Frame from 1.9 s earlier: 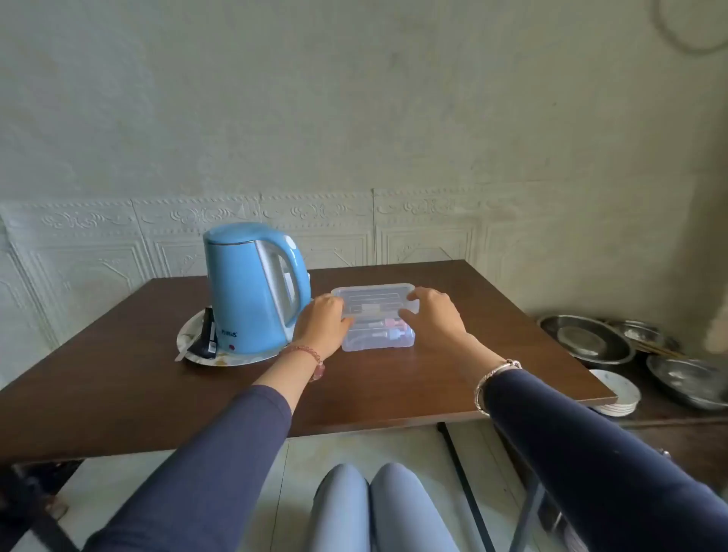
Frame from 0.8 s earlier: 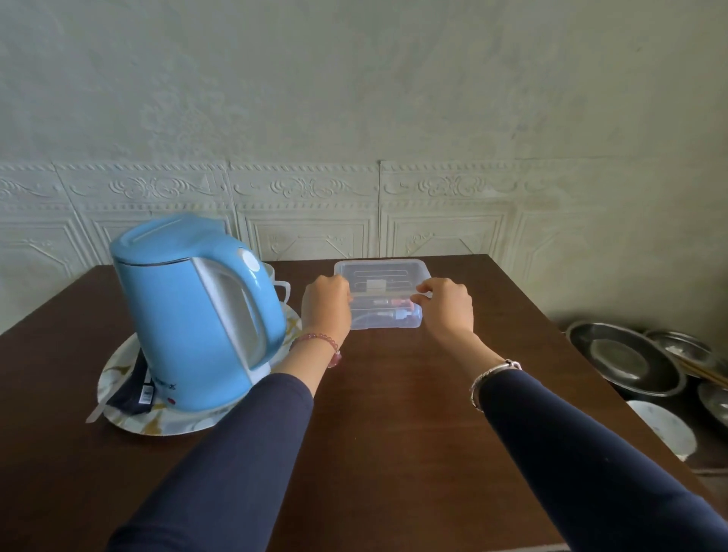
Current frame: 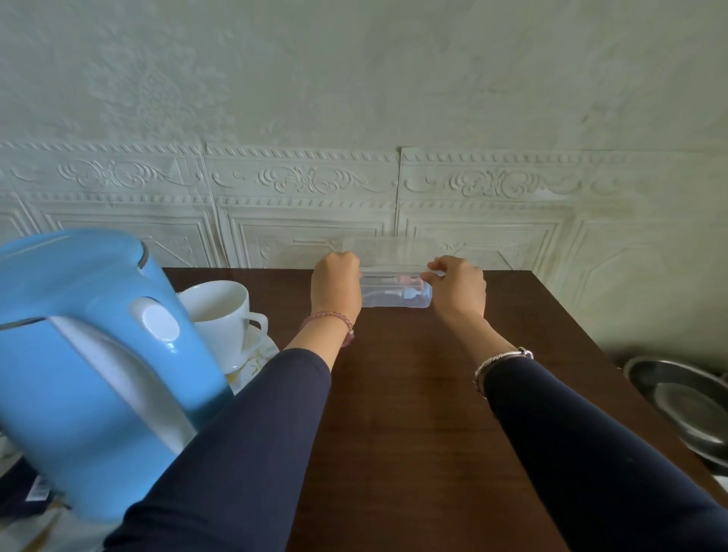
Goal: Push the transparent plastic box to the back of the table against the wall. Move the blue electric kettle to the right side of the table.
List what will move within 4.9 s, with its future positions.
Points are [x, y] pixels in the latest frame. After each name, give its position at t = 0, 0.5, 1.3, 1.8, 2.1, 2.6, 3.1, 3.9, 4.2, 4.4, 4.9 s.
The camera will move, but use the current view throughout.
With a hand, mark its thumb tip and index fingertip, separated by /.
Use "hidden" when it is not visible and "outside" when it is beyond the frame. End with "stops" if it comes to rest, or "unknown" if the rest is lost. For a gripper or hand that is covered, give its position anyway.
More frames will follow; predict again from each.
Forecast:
blue electric kettle: [91, 370] [91, 370] [91, 370] [91, 370] [91, 370] [106, 380] [145, 400] [216, 420] [210, 430] [207, 432] [218, 422]
round white and gold marbled tray: [136, 444] [136, 444] [136, 444] [136, 444] [136, 444] [138, 439] [161, 464] [205, 491] [193, 487] stops
white cup: hidden hidden hidden hidden hidden [84, 325] [107, 351] [144, 371] stops
metal spoon: outside outside outside outside hidden hidden hidden [105, 516] hidden hidden hidden
black coffee packets: [23, 487] [23, 487] [23, 487] [23, 487] [23, 487] [13, 465] [52, 489] [124, 515] [135, 515] stops
left hand: [349, 270]/[349, 288] [353, 265]/[356, 269] [337, 405]/[325, 405] outside outside outside outside outside/[20, 527] [44, 516]/[79, 443] [56, 489]/[101, 402] [71, 492]/[115, 387]
right hand: [434, 273]/[436, 264] [426, 272]/[429, 250] [395, 430]/[390, 384] [256, 535]/[261, 481] [184, 530]/[211, 500] [192, 476]/[243, 455] [229, 492]/[264, 483] [335, 507]/[338, 521] [352, 475]/[372, 433] [341, 453]/[363, 410] [351, 426]/[370, 396]

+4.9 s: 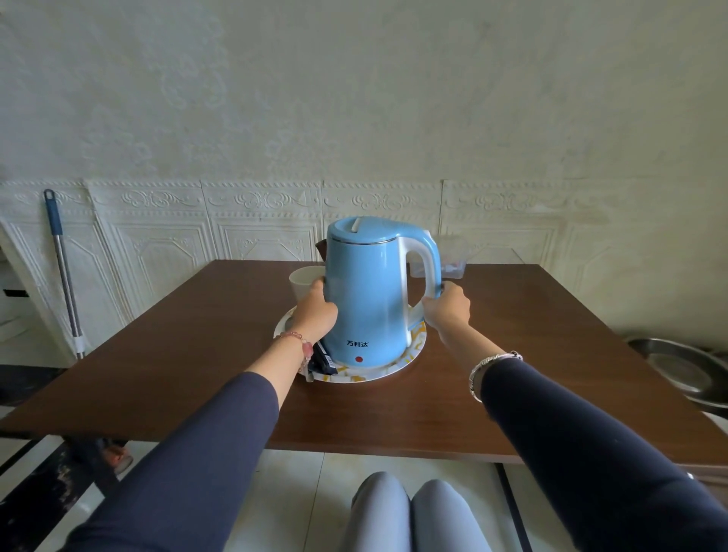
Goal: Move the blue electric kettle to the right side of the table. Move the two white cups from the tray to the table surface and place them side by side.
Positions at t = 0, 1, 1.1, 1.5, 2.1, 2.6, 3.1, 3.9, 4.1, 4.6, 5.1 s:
blue electric kettle: [370, 293] [507, 293] [513, 297] [519, 303] [518, 303] [525, 287] [535, 265] [533, 250] stops
left hand: [321, 307]/[328, 275] [453, 300]/[464, 271] [460, 303]/[469, 273] [466, 309]/[474, 275] [469, 318]/[477, 288] [479, 304]/[483, 275] [495, 281]/[497, 256] [493, 277]/[489, 254] [479, 276]/[477, 258] [400, 289]/[400, 278] [353, 294]/[346, 271]
right hand: [429, 296]/[436, 290] [585, 305]/[590, 299] [594, 311]/[597, 307] [592, 317]/[605, 314] [565, 347]/[555, 330] [565, 327]/[558, 310] [569, 299]/[566, 277] [560, 287]/[564, 264] [549, 289]/[554, 270] [462, 294]/[461, 275] [405, 294]/[410, 276]

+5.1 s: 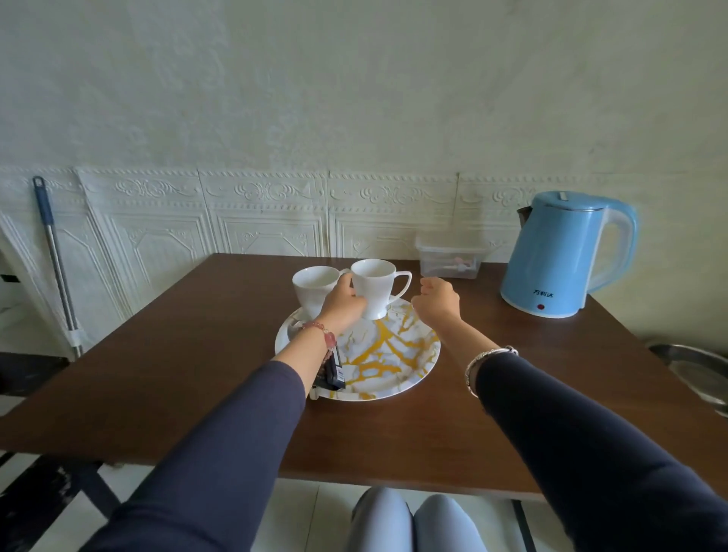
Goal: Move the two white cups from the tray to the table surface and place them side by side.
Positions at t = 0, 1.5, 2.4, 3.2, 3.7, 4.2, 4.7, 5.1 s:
white cup: [373, 288] [387, 310] [383, 326] stops
metal spoon: [303, 351] [303, 351] [303, 351] [301, 361] [307, 345] [332, 300] [402, 295] [426, 302]
left hand: [362, 301]/[354, 274] [373, 327]/[372, 304] [296, 360]/[302, 337] [275, 375]/[280, 356] [269, 372]/[268, 350] [290, 351]/[306, 338] [344, 328]/[346, 308] [350, 333]/[353, 313]
right hand: [419, 302]/[424, 280] [437, 312]/[435, 294] [371, 362]/[375, 348] [300, 383]/[315, 389] [319, 354]/[324, 357] [372, 309]/[370, 320] [453, 273]/[450, 288] [466, 272]/[458, 288]

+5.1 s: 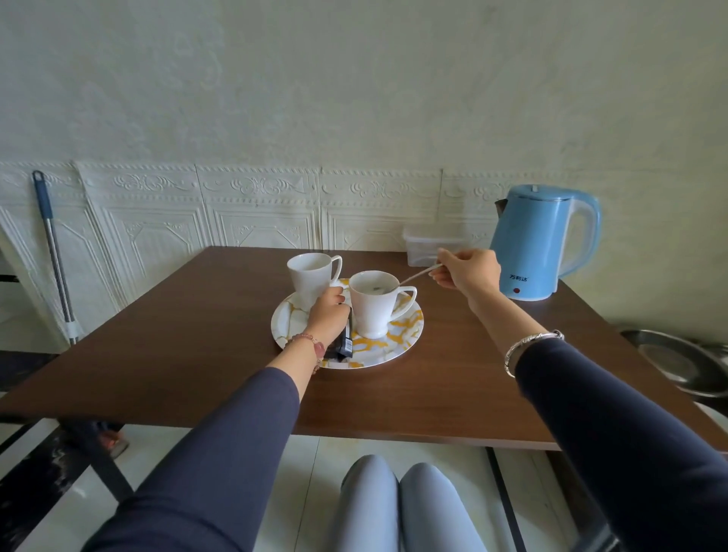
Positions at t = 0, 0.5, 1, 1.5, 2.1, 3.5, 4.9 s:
white cup: [373, 303] [373, 302] [373, 303] [402, 280] [457, 292] [456, 266] [456, 266]
metal spoon: [409, 279] [407, 267] [408, 266] [437, 247] [496, 259] [486, 239] [486, 239]
left hand: [341, 308]/[344, 292] [351, 305]/[356, 291] [351, 307]/[360, 295] [376, 281]/[386, 270] [432, 290]/[439, 282] [428, 272]/[427, 258] [298, 288]/[300, 276]
right hand: [444, 250]/[437, 265] [424, 274]/[420, 270] [420, 311]/[407, 306] [448, 290]/[436, 282] [497, 303]/[495, 291] [479, 289]/[475, 279] [345, 282]/[351, 262]

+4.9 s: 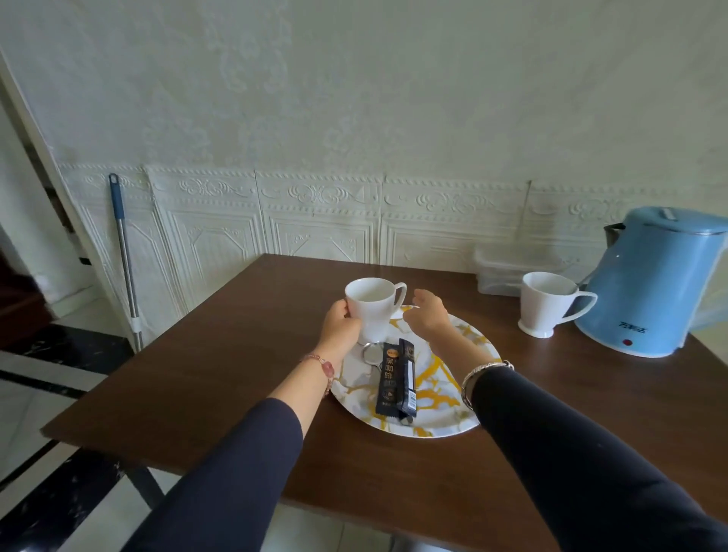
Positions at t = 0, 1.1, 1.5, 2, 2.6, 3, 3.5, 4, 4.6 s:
white cup: [371, 308] [423, 301] [452, 344] [451, 356] stops
metal spoon: [374, 362] [374, 362] [374, 362] [374, 362] [374, 362] [384, 369] [376, 376] [370, 386] [409, 347]
left hand: [356, 323]/[359, 307] [411, 319]/[407, 281] [430, 358]/[429, 317] [376, 363]/[382, 339] [342, 394]/[356, 374] [345, 394]/[358, 376] [347, 392]/[359, 376] [345, 393]/[357, 372] [349, 381]/[353, 364]
right hand: [411, 318]/[417, 292] [472, 323]/[459, 284] [498, 355]/[502, 321] [469, 373]/[477, 358] [389, 403]/[385, 410] [415, 397]/[410, 395] [411, 394]/[410, 389] [405, 413]/[417, 404] [455, 317]/[456, 342]

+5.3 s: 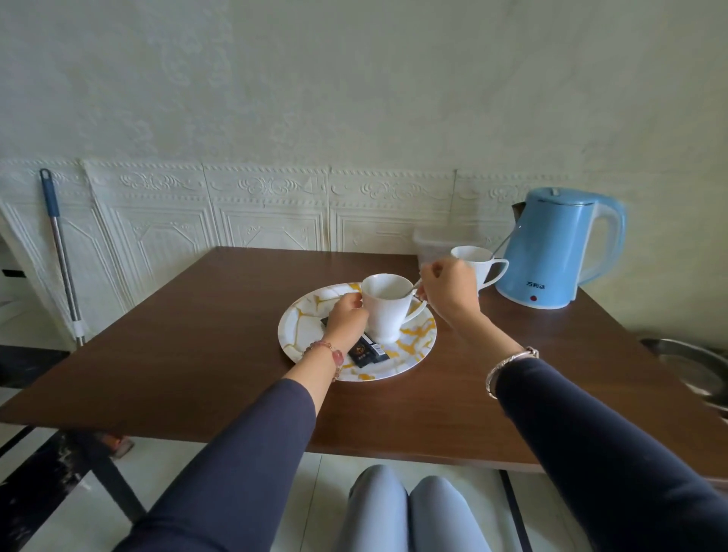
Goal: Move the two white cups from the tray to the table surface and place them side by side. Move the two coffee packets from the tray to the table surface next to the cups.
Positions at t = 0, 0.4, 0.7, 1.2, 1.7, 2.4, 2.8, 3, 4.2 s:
white cup: [387, 306] [387, 306] [386, 306] [392, 300] [415, 251] [412, 264] stops
metal spoon: [411, 290] [415, 282] [416, 280] [422, 274] [441, 239] [437, 250] hidden hidden hidden
black coffee packets: [361, 346] [361, 346] [361, 346] [361, 346] [361, 346] [361, 346] [361, 346] [361, 346] [315, 349]
left hand: [367, 308]/[370, 299] [366, 311]/[364, 298] [368, 308]/[365, 296] [369, 308]/[373, 285] [394, 268]/[400, 251] [398, 277]/[396, 254] [382, 284]/[375, 267] [345, 293]/[347, 281] [311, 343]/[302, 343]
right hand: [428, 265]/[424, 287] [421, 278]/[425, 291] [442, 311]/[442, 295] [425, 321]/[422, 305] [437, 282]/[442, 254] [441, 292]/[432, 274] [436, 305]/[430, 299] [433, 319]/[430, 305] [333, 357]/[335, 348]

